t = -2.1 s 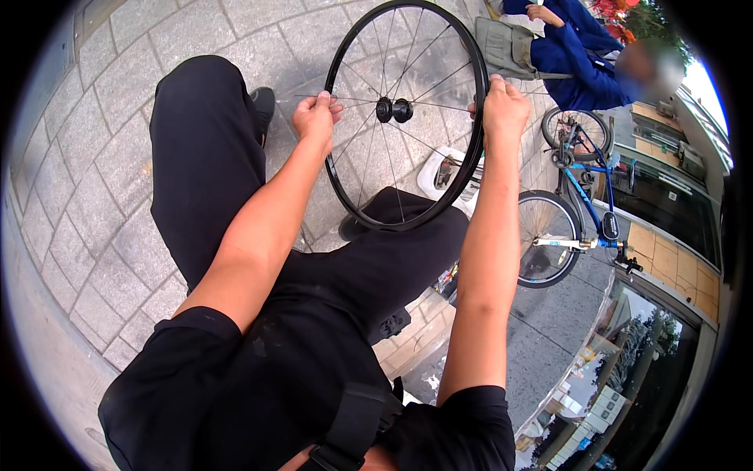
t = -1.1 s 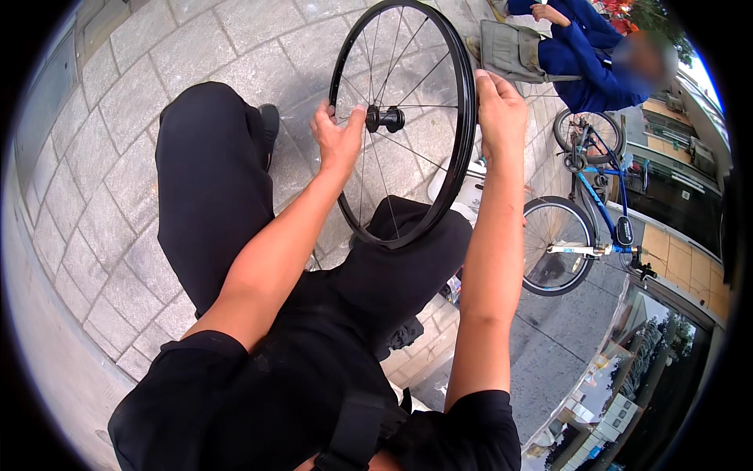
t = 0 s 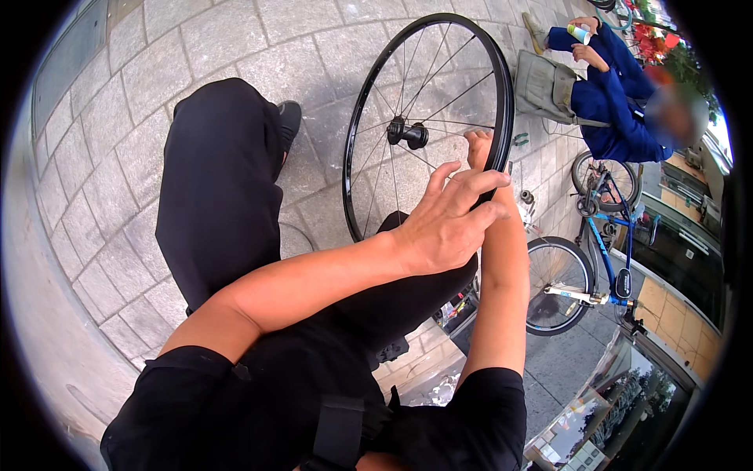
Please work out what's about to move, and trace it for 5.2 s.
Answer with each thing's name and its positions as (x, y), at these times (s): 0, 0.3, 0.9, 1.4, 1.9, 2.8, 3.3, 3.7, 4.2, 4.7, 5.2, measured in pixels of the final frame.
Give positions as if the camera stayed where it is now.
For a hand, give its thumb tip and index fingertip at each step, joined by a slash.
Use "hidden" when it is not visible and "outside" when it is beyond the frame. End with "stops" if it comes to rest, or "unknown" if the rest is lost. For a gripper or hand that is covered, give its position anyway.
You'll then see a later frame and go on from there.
black spoked bicycle wheel without tire: (415, 133) (418, 144) (417, 160) (421, 158) (423, 173) (437, 179) (432, 168) (440, 184) (428, 168) (420, 159) (434, 162)
thin metal spoke: (456, 133) (472, 144) (468, 156) (461, 139) (473, 165) hidden hidden hidden hidden hidden hidden
left hand: (477, 225)/(502, 216) (475, 232)/(498, 225) (459, 248)/(483, 245) (455, 249)/(479, 250) (469, 249)/(481, 222) (449, 238)/(451, 204) (423, 201)/(422, 158) (417, 206)/(431, 177) (417, 191)/(417, 133) (443, 168)/(434, 138) (432, 170)/(435, 161)
right hand: (474, 144)/(469, 137) (499, 158)/(499, 157) (501, 173)/(499, 169) (503, 147)/(500, 142) (516, 178)/(515, 174) (468, 192)/(465, 180) (437, 162)/(428, 161) (418, 153)/(415, 152) (406, 155)/(406, 139) (435, 180)/(433, 155) (443, 205)/(462, 179)

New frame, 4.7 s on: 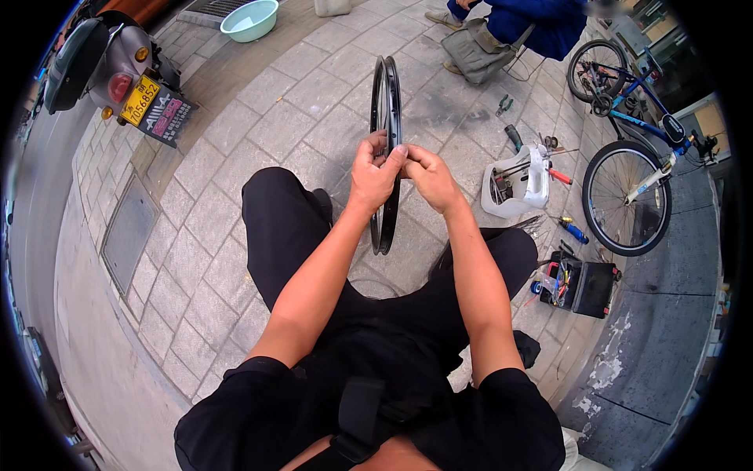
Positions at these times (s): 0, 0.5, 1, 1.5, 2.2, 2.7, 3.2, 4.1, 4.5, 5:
black spoked bicycle wheel without tire: (386, 155) (394, 150) (390, 147) (386, 147) (396, 174) (375, 179) (348, 165) (368, 166) (385, 175) (387, 185)
thin metal spoke: hidden hidden (414, 141) (415, 158) hidden hidden hidden hidden hidden hidden
small spoke nipple: hidden hidden hidden hidden hidden hidden hidden hidden (508, 239) (527, 192)
left hand: (399, 148)/(389, 139) (410, 161)/(411, 155) (420, 129)/(417, 143) (417, 149)/(421, 158) (397, 141)/(403, 138) (350, 125)/(353, 114) (297, 91)/(322, 88) (322, 107)/(344, 101) (346, 144)/(352, 127) (394, 196)/(389, 176)
right hand: (403, 160)/(394, 148) (420, 170)/(422, 147) (440, 167)/(438, 152) (434, 162)/(431, 152) (409, 132)/(407, 133) (418, 114)/(413, 106) (499, 260)/(498, 261) (479, 262)/(479, 260) (511, 241)/(505, 241) (530, 199)/(527, 192)

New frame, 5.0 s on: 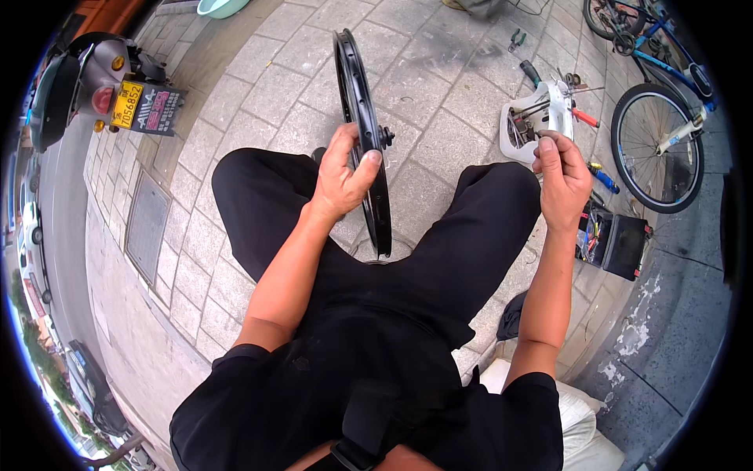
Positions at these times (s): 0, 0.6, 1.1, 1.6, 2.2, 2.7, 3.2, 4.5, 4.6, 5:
black spoked bicycle wheel without tire: (366, 141) (347, 151) (344, 153) (341, 154) (342, 153) (344, 151) (367, 147) (387, 133) stops
small spoke nipple: (539, 134) (375, 150) (373, 152) (370, 150) (381, 150) hidden hidden hidden hidden hidden
left hand: (374, 154)/(368, 130) (387, 172)/(369, 139) (389, 174)/(372, 138) (389, 175)/(372, 139) (394, 174)/(375, 138) (401, 170)/(381, 133) (397, 141)/(409, 129) (449, 125)/(455, 121) stops
right hand: (542, 143)/(539, 134) (391, 154)/(381, 142) (388, 159)/(377, 147) (384, 158)/(377, 146) (392, 161)/(385, 147) (411, 166)/(397, 144) (416, 158)/(433, 131) (473, 142)/(482, 124) (472, 141)/(480, 123) (468, 140)/(474, 122)

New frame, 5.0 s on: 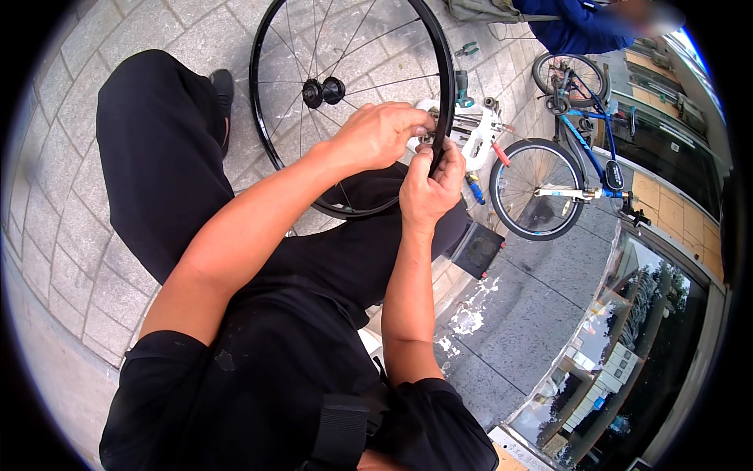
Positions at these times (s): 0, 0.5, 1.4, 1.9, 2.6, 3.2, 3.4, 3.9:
thin metal spoke: (374, 114) (375, 113) (382, 110) (382, 108) stops

